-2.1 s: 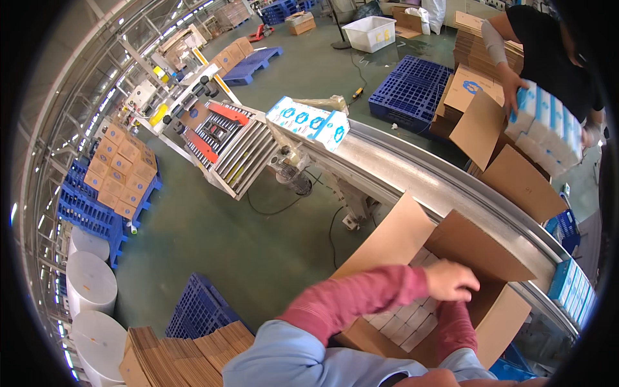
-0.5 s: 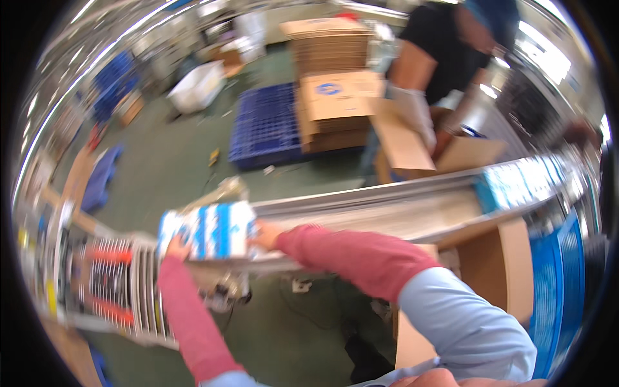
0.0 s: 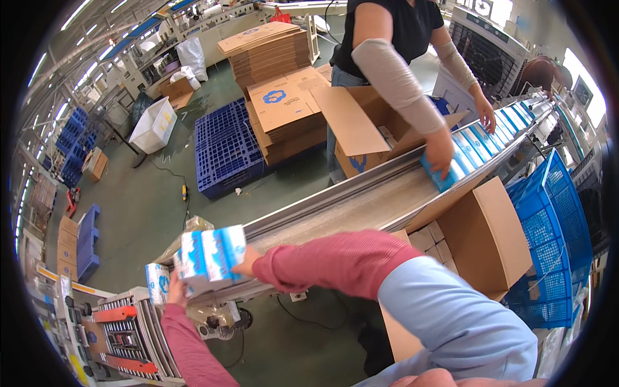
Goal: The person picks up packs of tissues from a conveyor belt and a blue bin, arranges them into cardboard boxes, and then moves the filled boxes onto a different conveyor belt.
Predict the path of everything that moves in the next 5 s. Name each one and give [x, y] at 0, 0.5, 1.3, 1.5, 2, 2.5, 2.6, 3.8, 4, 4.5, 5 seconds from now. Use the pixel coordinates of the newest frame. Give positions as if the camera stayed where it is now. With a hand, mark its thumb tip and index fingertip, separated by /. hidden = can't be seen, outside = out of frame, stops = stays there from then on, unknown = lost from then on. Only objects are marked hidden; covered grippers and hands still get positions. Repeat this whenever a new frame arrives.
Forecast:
row of four tissue packs: [213, 256] [275, 240] [528, 259] [495, 278] [437, 309] [425, 314] [427, 313] [450, 307] [454, 304] [440, 312] [446, 309]
blue and white tissue pack: hidden hidden hidden hidden hidden hidden hidden [532, 274] [569, 230] [475, 291] [462, 297]
left hand: [184, 279]/[178, 263] [248, 246]/[238, 232] [458, 296]/[430, 258] [446, 301]/[428, 276] [422, 307]/[400, 307] [399, 326]/[399, 305] [406, 321]/[398, 301] [433, 302]/[424, 295] [443, 308]/[436, 291] [449, 310]/[448, 295] [425, 326]/[422, 298]
right hand: [233, 270]/[235, 256] [309, 237]/[317, 202] [508, 268]/[524, 223] [493, 285]/[497, 250] [432, 305]/[428, 299] [492, 284]/[482, 268] [555, 228]/[550, 224] [531, 272]/[536, 265] [570, 241]/[577, 224] [468, 281]/[462, 269] [460, 306]/[452, 298]

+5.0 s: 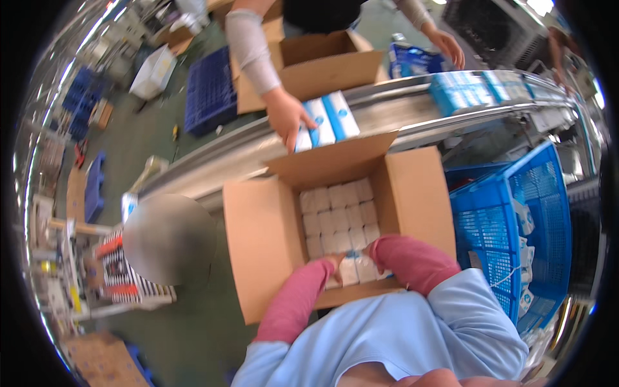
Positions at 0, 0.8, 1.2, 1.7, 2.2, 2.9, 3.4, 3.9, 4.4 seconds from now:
row of four tissue packs: [348, 271] [337, 278] stops
blue and white tissue pack: [381, 263] [374, 274] stops
bunch of tissue packs: hidden hidden hidden hidden [501, 220] [526, 214] [517, 222] [517, 228] [556, 172]
left hand: [339, 283]/[346, 253] [490, 222]/[498, 215] [474, 220]/[469, 208] [463, 214]/[460, 202] [473, 204]/[475, 194] [522, 215]/[519, 200] [517, 216]/[516, 201] [516, 224]/[517, 211] [545, 175]/[546, 155]
right hand: [381, 272]/[376, 261] [500, 255]/[501, 253] [475, 249]/[479, 230] [492, 236]/[498, 229] [522, 233]/[520, 229] [529, 222]/[532, 231] [520, 244]/[520, 249] [519, 248]/[532, 247] [566, 205]/[579, 200]

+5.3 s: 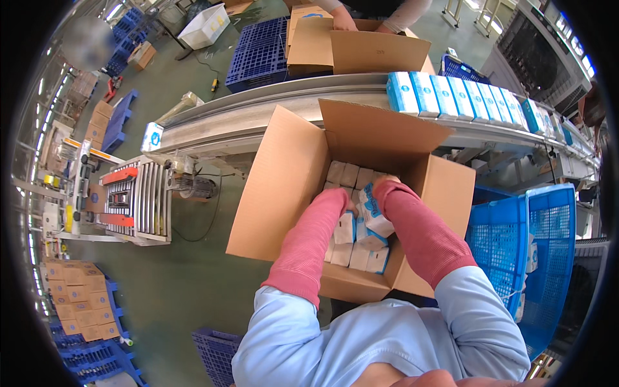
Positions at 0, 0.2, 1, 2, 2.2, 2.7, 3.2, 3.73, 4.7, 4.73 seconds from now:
bunch of tissue packs: [362, 218] [359, 219] [356, 217] [352, 215] [354, 212] [357, 222] [351, 225] [363, 222] stops
stack of ten tissue packs: [458, 99] [458, 99] [458, 99] [458, 99] [458, 99] [458, 99] [458, 99] [458, 99] [360, 110] [352, 109]
open cardboard box: [356, 203] [356, 203] [356, 203] [356, 203] [356, 203] [356, 203] [356, 203] [369, 200] [355, 198] [355, 198]
left hand: [355, 218]/[342, 209] [357, 216]/[344, 207] [371, 250]/[362, 220] [353, 226]/[337, 207] [370, 218]/[361, 200] [361, 231]/[362, 206] [362, 244]/[365, 222] [348, 281]/[353, 276] [248, 121]/[235, 111] [247, 119]/[236, 112]
right hand: [377, 194]/[380, 193] [383, 196]/[386, 194] [389, 212]/[381, 205] [376, 203]/[373, 189] [378, 195]/[377, 180] [384, 232]/[378, 217] [392, 236]/[387, 226] [403, 245]/[403, 224] [336, 97]/[345, 94] [329, 99]/[338, 96]

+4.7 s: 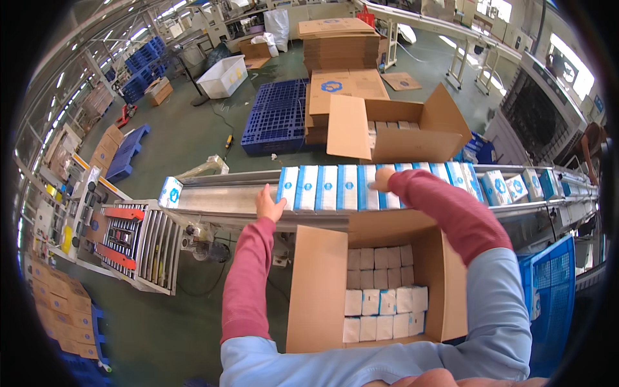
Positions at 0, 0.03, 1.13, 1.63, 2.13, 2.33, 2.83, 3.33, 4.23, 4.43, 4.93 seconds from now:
stack of ten tissue packs: [375, 188] [366, 186] [355, 181] [328, 176] [397, 295] [395, 287] [405, 285] [427, 273] [451, 259] stops
row of five tissue packs: [513, 188] [513, 188] [513, 188] [513, 188] [513, 188] [513, 188] [513, 188] [513, 188] [513, 188] [371, 195] [356, 186]
left hand: [280, 200]/[267, 188] [278, 198]/[266, 187] [295, 168]/[310, 172] [268, 190]/[280, 190] [317, 283]/[327, 282] [332, 292]/[342, 291] [353, 285]/[354, 288] [409, 307]/[424, 268] [422, 214]/[418, 209] [371, 197]/[348, 178] [338, 190]/[336, 185]
right hand: [368, 187]/[374, 184] [360, 189]/[367, 185] [399, 161]/[391, 176] [372, 156]/[356, 173] [475, 257]/[459, 250] [459, 265]/[446, 263] [457, 268]/[456, 264] [450, 286]/[449, 258] [469, 231]/[467, 229] [411, 207]/[394, 190] [383, 199]/[373, 166]

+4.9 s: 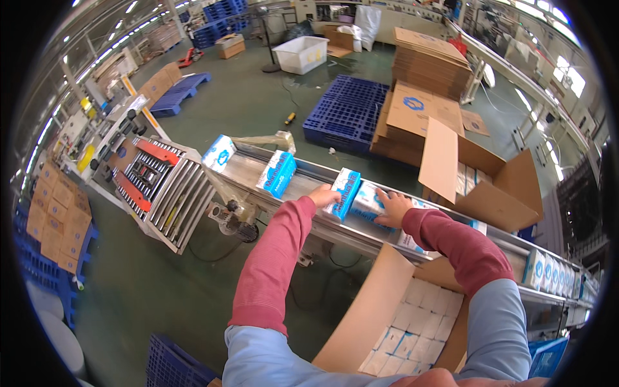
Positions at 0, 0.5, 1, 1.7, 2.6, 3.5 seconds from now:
row of five tissue packs: [368, 201] [342, 199] [408, 221] [406, 216] outside [433, 380]
blue and white tissue pack: [535, 269] [535, 269] [535, 269] [535, 269] [535, 269] [403, 215]
blue and white tissue pack: [555, 277] [555, 277] [555, 277] [555, 277] [555, 277] [480, 248]
left hand: [337, 198]/[339, 194] [289, 183]/[278, 171] [370, 214]/[355, 197] [366, 214]/[361, 197] [409, 377]/[404, 359] [432, 229]/[426, 204]
right hand: [376, 224]/[380, 189] [371, 221]/[383, 193] [441, 227]/[444, 203] [433, 239]/[455, 212] [450, 380]/[457, 372] [482, 249]/[490, 222]

